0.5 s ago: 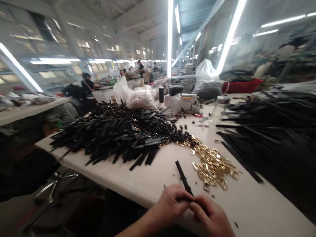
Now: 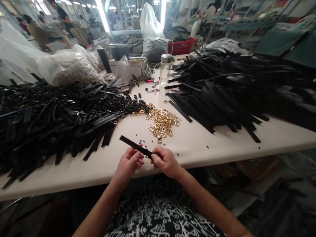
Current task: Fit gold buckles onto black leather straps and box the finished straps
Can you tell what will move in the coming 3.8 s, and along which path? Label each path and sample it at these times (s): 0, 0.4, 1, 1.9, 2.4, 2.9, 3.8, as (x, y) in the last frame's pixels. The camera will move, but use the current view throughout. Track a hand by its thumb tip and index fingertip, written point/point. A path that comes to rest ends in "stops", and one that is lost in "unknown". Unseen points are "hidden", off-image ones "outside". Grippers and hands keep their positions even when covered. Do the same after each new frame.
black leather strap with gold buckle: (139, 147) (132, 154) (133, 152) (137, 154) (138, 152) (136, 156) (118, 135)
left hand: (143, 153)/(143, 149) (149, 158)/(149, 153) (147, 153)/(149, 151) (146, 155)/(151, 151) (150, 155)/(151, 153) (151, 159)/(149, 158) (109, 127)/(117, 125)

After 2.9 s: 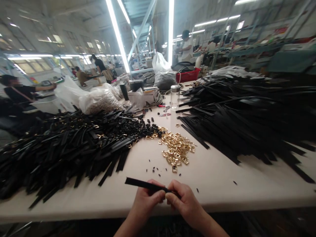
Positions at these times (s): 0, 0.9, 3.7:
black leather strap with gold buckle: (149, 186) (131, 160) (131, 160)
left hand: (166, 192)/(163, 190) (125, 151)/(132, 150) outside
right hand: (165, 194)/(168, 199) (164, 193)/(162, 191) unknown

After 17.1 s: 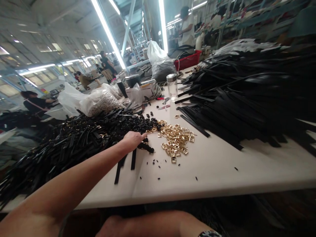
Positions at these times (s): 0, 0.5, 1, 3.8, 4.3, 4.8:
open brown cardboard box: hidden hidden (84, 232) hidden hidden outside
bunch of buckled black straps: (141, 145) (142, 144) (143, 143) (128, 150) (133, 154) (122, 163)

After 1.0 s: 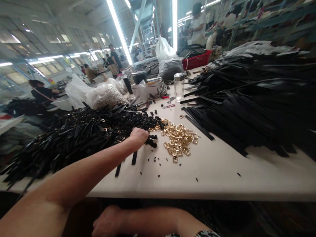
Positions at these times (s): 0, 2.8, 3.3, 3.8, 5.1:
open brown cardboard box: (83, 219) hidden hidden (70, 236) outside
bunch of buckled black straps: (146, 140) (130, 145) (134, 150) (123, 157) (114, 156)
left hand: (143, 135)/(144, 138) (133, 151)/(130, 144) (134, 156)/(134, 153) (122, 163)/(117, 155) (115, 156)/(117, 157)

